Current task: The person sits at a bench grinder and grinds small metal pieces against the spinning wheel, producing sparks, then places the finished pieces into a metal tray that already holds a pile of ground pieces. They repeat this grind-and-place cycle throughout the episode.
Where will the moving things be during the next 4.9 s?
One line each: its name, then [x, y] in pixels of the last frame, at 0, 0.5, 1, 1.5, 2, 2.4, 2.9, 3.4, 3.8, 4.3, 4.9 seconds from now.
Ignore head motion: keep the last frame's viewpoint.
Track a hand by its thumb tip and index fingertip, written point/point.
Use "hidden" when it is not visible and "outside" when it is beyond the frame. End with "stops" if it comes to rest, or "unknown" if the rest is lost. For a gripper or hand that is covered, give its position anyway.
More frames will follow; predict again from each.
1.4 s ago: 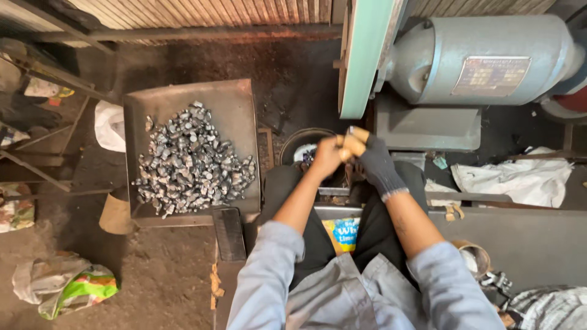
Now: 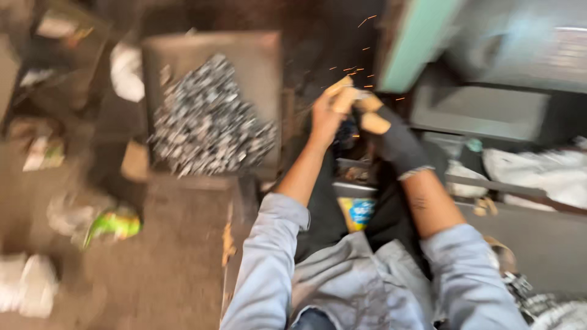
small shiny metal piece: [360, 94] [278, 95] hidden hidden hidden hidden hidden hidden hidden hidden hidden
small shiny metal piece: hidden hidden [380, 147] [383, 101] [389, 123] [369, 89] [385, 104] [383, 101] [376, 105] [361, 90] hidden
left hand: [346, 94]/[341, 82] [280, 103]/[270, 85] [380, 151]/[388, 156] [375, 103]/[376, 106] [385, 146]/[380, 122] [359, 85]/[361, 76] [384, 124]/[382, 119] [382, 117]/[379, 110] [368, 112]/[371, 105] [352, 91]/[344, 76] [332, 119]/[309, 97]
right hand: [364, 124]/[347, 97] [327, 151]/[332, 138] [382, 149]/[370, 139] [369, 105]/[368, 115] [380, 130]/[378, 126] [367, 95]/[357, 89] [382, 112]/[378, 111] [377, 106]/[384, 103] [381, 112]/[374, 107] [355, 122]/[352, 95] [339, 140]/[337, 129]

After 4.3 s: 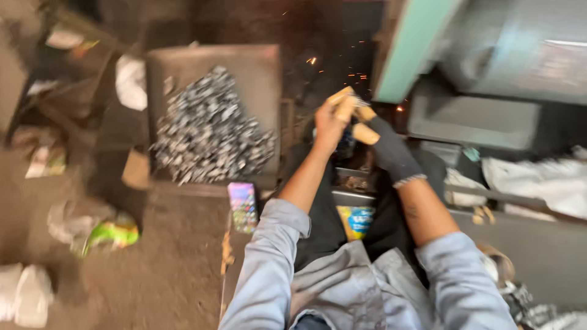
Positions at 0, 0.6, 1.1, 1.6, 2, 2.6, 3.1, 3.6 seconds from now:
small shiny metal piece: hidden [333, 127] [386, 131] [379, 127] [385, 130] [369, 123] [373, 119] [377, 114]
left hand: [350, 102]/[342, 87] [331, 128]/[309, 107] [376, 142]/[384, 146] [372, 136]/[376, 141] [381, 154]/[375, 129] [367, 139]/[363, 128] [381, 121]/[382, 124] [368, 126]/[372, 118]
right hand: [353, 131]/[350, 105] [338, 149]/[336, 139] [381, 139]/[368, 134] [367, 145]/[365, 124] [380, 135]/[378, 131] [369, 135]/[371, 117] [375, 110]/[372, 115] [379, 119]/[374, 116]

